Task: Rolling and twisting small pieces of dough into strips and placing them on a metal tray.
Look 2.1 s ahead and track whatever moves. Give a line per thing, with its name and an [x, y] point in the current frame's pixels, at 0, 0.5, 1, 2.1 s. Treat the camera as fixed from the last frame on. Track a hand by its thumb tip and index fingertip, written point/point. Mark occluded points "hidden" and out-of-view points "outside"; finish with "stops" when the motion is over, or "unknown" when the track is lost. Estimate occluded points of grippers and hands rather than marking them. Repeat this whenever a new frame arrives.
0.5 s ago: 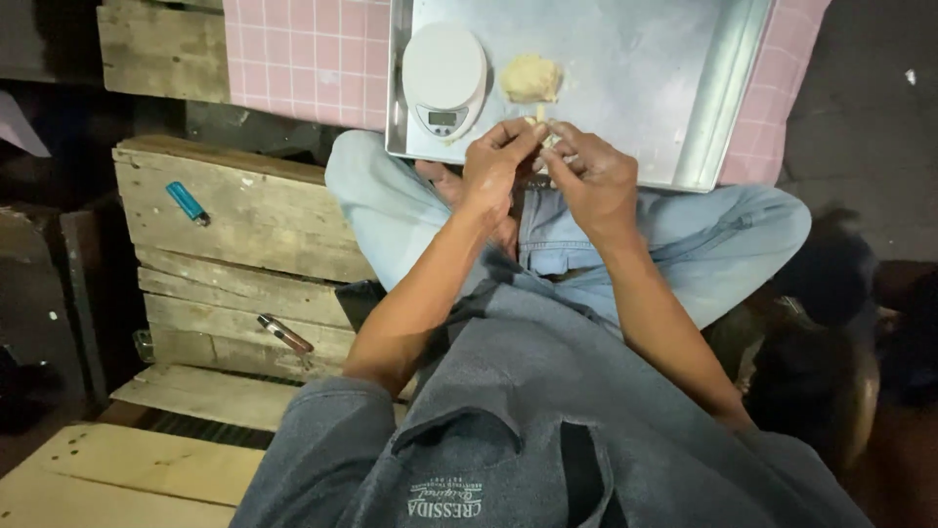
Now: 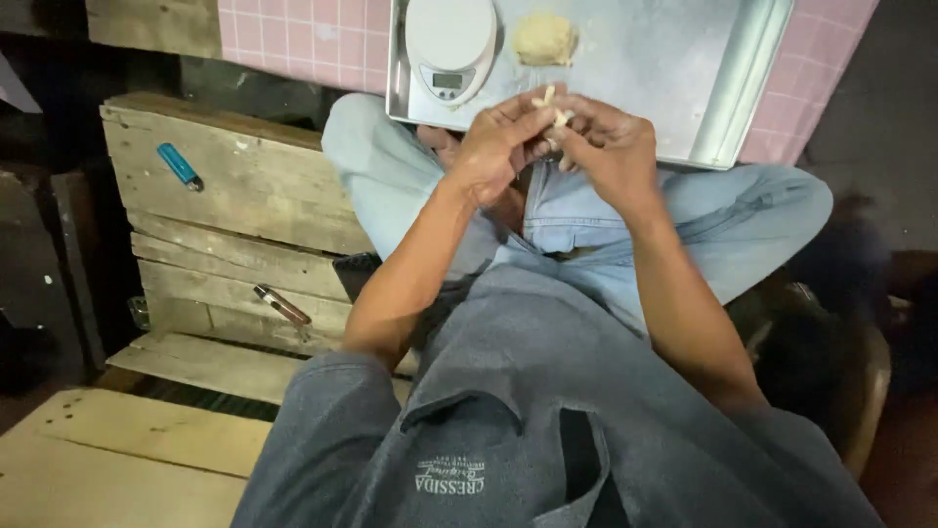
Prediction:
small pale dough strip: [554, 109] [559, 121] [572, 80] [594, 2]
left hand: [545, 109]/[557, 87] [538, 104]/[541, 92] [545, 102]/[551, 81] [566, 22]/[574, 1]
right hand: [556, 131]/[558, 94] [574, 135]/[577, 121] [602, 98]/[606, 78] [627, 4]/outside

